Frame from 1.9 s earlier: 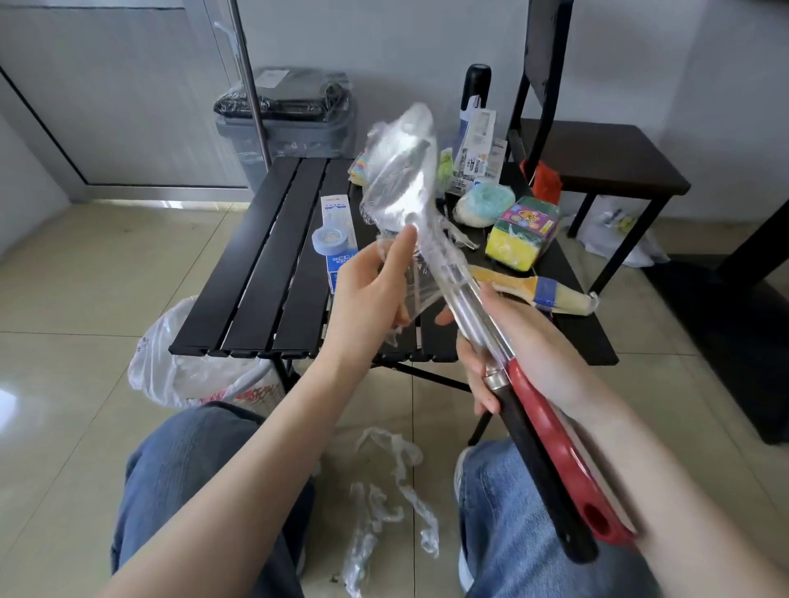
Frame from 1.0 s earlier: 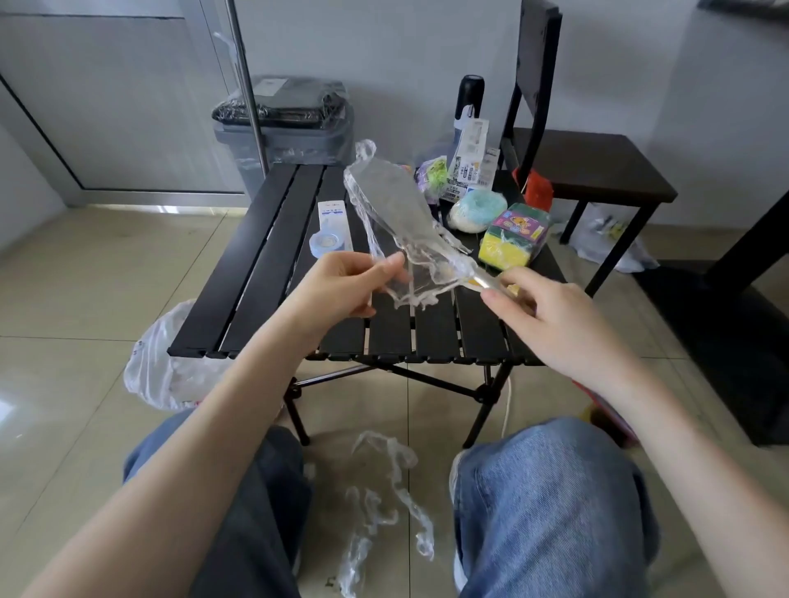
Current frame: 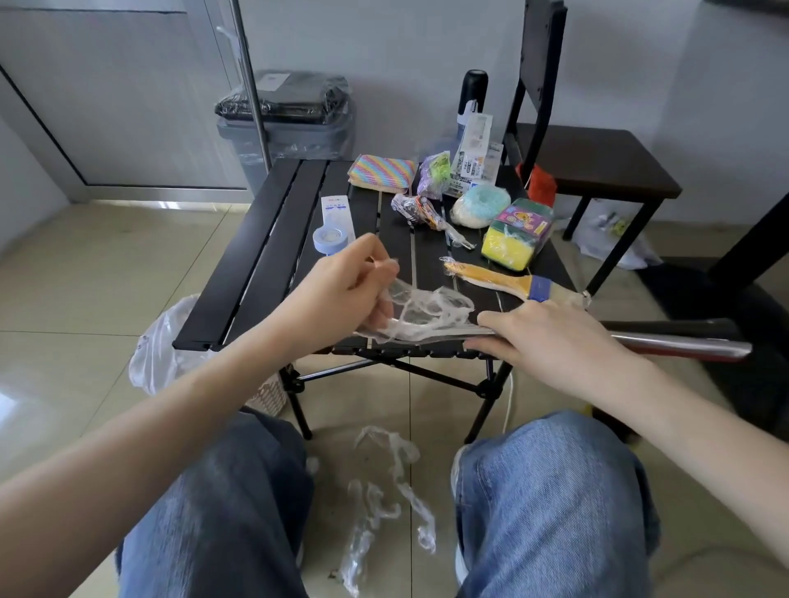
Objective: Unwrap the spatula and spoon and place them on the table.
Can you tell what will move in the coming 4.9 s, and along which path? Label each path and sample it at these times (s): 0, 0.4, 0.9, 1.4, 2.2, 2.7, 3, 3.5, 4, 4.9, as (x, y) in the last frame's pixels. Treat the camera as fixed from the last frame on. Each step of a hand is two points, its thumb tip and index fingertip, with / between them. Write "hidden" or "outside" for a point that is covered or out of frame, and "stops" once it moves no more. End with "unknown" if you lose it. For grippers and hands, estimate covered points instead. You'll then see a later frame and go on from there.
metal spatula and spoon: (487, 330) (483, 326) (490, 327) (494, 327) (476, 362) (478, 368) (486, 353) (478, 368) (482, 372) (491, 352)
clear plastic wrap: (419, 308) (407, 299) (418, 307) (412, 297) (385, 315) (390, 319) (384, 317) (375, 350) (380, 329) (435, 290)
left hand: (394, 260)/(384, 278) (378, 236)/(371, 252) (386, 298)/(404, 289) (367, 257)/(362, 271) (387, 263)/(396, 279) (405, 261)/(394, 284) (376, 288)/(374, 304) (419, 317)/(425, 327) (361, 250)/(364, 273) (437, 246)/(437, 252)
right hand: (458, 339)/(493, 333) (470, 325)/(497, 331) (484, 332)/(518, 345) (493, 326)/(523, 342) (479, 364)/(497, 358) (499, 377)/(503, 357) (501, 347)/(508, 330) (500, 357)/(477, 328) (498, 357)/(487, 331) (462, 362)/(487, 333)

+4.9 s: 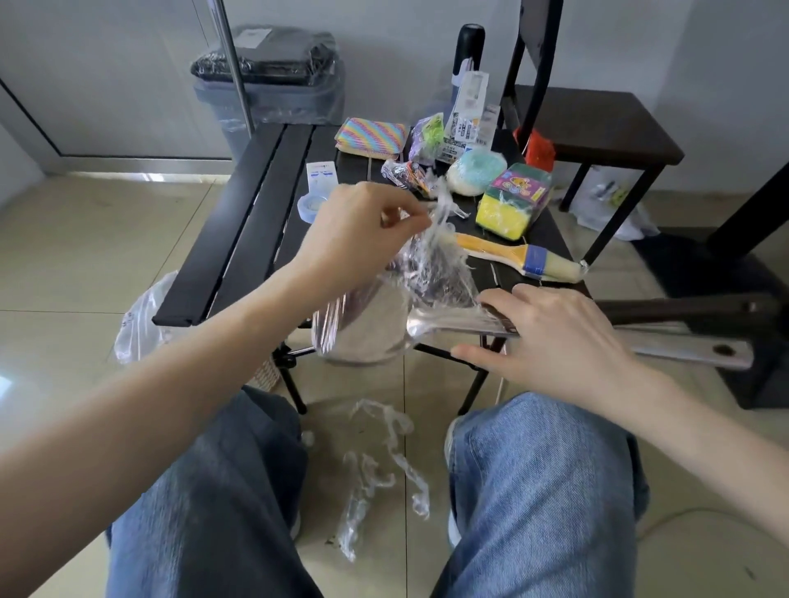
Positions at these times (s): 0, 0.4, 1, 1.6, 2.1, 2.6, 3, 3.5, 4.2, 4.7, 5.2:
metal spatula and spoon: (483, 323) (480, 336) (482, 309) (488, 294) (474, 315) (475, 317) (473, 322) (474, 341) (506, 346) (505, 348) (520, 312)
clear plastic wrap: (425, 259) (427, 249) (435, 249) (423, 241) (407, 250) (414, 259) (408, 234) (413, 237) (392, 234) (411, 229) (378, 215)
left hand: (427, 212)/(427, 218) (434, 278)/(434, 293) (415, 261)/(410, 270) (362, 202)/(364, 224) (357, 214)/(345, 229) (380, 254)/(356, 240) (390, 221)/(400, 231) (409, 216)/(392, 223) (355, 190)/(343, 255) (421, 198)/(395, 221) (333, 187)/(356, 202)
right hand: (452, 333)/(480, 304) (461, 252)/(445, 257) (483, 251)/(467, 288) (522, 248)/(499, 284) (453, 246)/(448, 268) (484, 276)/(481, 298) (433, 253)/(425, 283) (445, 253)/(451, 301) (465, 254)/(485, 319) (464, 261)/(475, 324) (491, 238)/(469, 279)

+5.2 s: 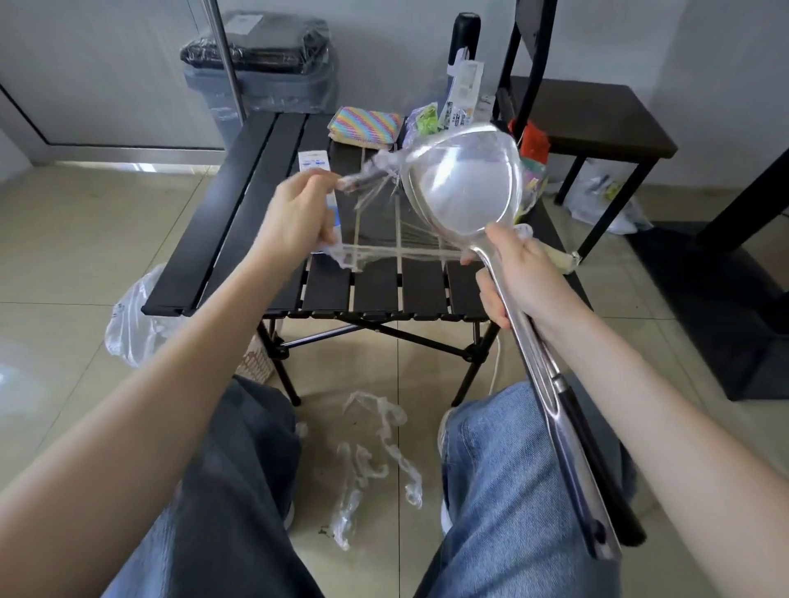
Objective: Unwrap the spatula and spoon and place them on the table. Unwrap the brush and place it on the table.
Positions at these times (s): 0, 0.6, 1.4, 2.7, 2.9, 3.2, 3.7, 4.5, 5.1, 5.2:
metal spatula and spoon: (512, 302) (473, 335) (484, 263) (264, 157) (280, 171) (287, 181) (273, 185) stops
clear plastic wrap: (370, 203) (380, 245) (399, 340) (242, 212) (247, 224) (252, 232) (206, 202) (132, 249) hidden hidden
left hand: (325, 174)/(348, 190) (386, 231)/(392, 230) (461, 289)/(468, 289) (263, 166)/(267, 187) (273, 177)/(264, 196) (273, 185)/(272, 200) (186, 182)/(210, 154) (111, 283)/(115, 246) (201, 190)/(229, 175) (265, 185)/(289, 175)
right hand: (483, 228)/(461, 268) (421, 306)/(455, 346) (466, 172)/(452, 210) (223, 216)/(259, 163) (235, 218)/(271, 171) (247, 231)/(274, 184) (249, 227)/(261, 194) (133, 235)/(120, 219) (278, 132)/(260, 138) (338, 130)/(321, 133)

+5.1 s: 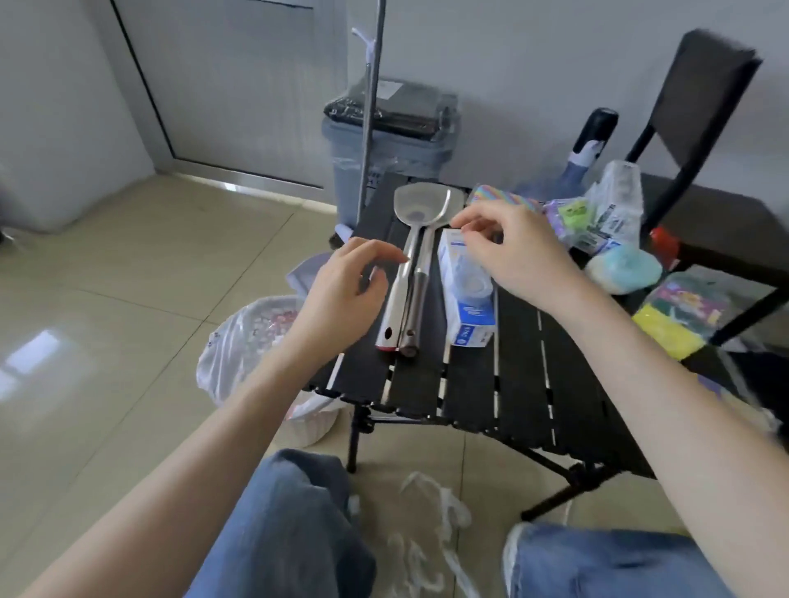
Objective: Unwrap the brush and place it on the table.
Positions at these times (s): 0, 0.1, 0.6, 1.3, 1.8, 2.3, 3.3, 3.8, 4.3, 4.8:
plastic-wrapped yellow and blue brush bundle: (727, 397) (727, 397) (733, 397) (727, 317) (629, 297) (635, 298) (648, 300) (651, 304) (689, 306) (691, 308)
left hand: (375, 270)/(408, 261) (445, 279)/(476, 274) (652, 385)/(663, 347) (618, 315)/(628, 315) (568, 304)/(579, 327) (567, 302)/(574, 286) (588, 336)/(572, 326) (576, 331)/(572, 331) (592, 371)/(580, 356) (590, 334)/(588, 343)
right hand: (471, 227)/(448, 228) (540, 238)/(517, 236) (695, 395)/(695, 374) (704, 323)/(747, 303) (593, 300)/(594, 279) (585, 310)/(606, 274) (598, 304)/(638, 273) (596, 302)/(626, 272) (623, 294)/(635, 286) (646, 291)/(674, 280)

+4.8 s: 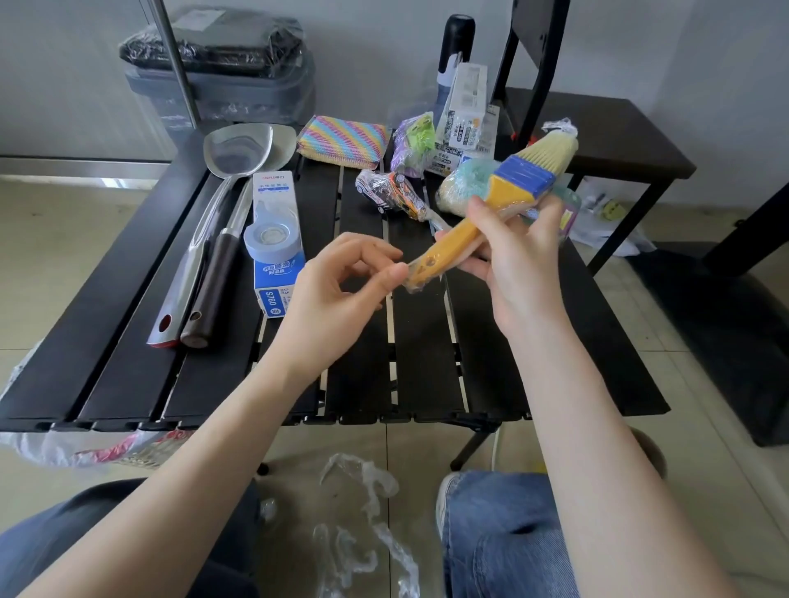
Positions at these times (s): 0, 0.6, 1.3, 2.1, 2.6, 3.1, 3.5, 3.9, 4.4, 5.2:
plastic-wrapped yellow and blue brush bundle: (496, 205) (513, 200) (491, 194) (400, 252) (414, 238) (408, 226) (406, 211) (370, 212) (402, 211) (416, 201)
left hand: (407, 267)/(404, 279) (400, 263)/(397, 267) (397, 236)/(374, 247) (343, 228)/(335, 225) (360, 232)/(343, 215) (373, 230)/(357, 230) (387, 236)/(381, 238) (382, 230)/(372, 238) (409, 252)/(392, 227) (405, 268)/(390, 239)
right hand: (471, 200)/(506, 181) (488, 188)/(527, 179) (441, 213)/(480, 179) (397, 281)/(391, 242) (411, 258)/(415, 233) (409, 244)/(425, 226) (405, 237)/(429, 223) (387, 234)/(381, 228) (440, 206)/(399, 229) (451, 208)/(402, 216)

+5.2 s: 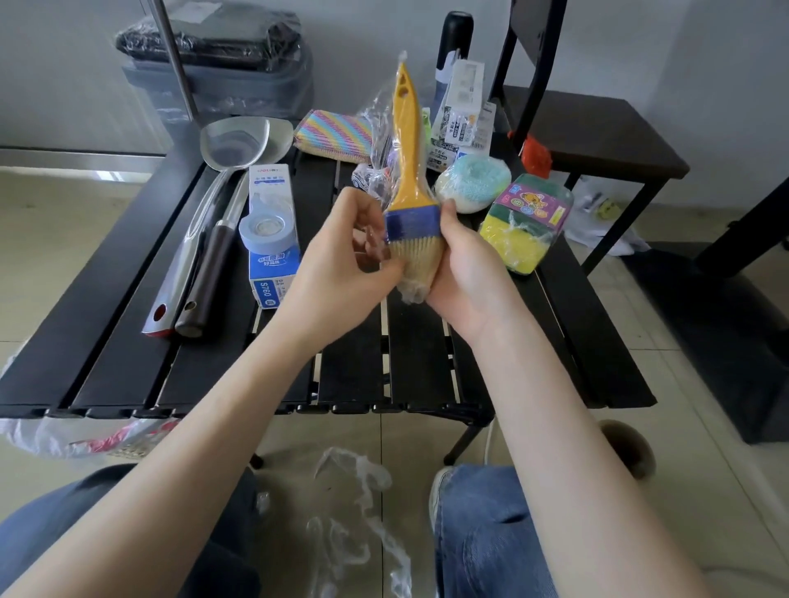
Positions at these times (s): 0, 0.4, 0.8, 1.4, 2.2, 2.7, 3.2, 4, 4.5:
plastic-wrapped yellow and blue brush bundle: (411, 195) (430, 187) (442, 177) (464, 196) (438, 185) (417, 190) (403, 196) (392, 213) (389, 234)
left hand: (399, 260)/(384, 231) (380, 247)/(377, 196) (383, 236)/(399, 239) (446, 260)/(431, 284) (392, 228)/(387, 245) (377, 213)/(371, 245) (354, 216)/(320, 205) (274, 173)/(292, 201) (322, 167)/(328, 200)
right hand: (445, 202)/(396, 210) (462, 203)/(410, 208) (459, 200)/(417, 207) (496, 181)/(461, 194) (402, 258)/(420, 172) (401, 273)/(391, 214) (377, 233)/(394, 198) (407, 218)/(371, 220) (390, 221)/(368, 231)

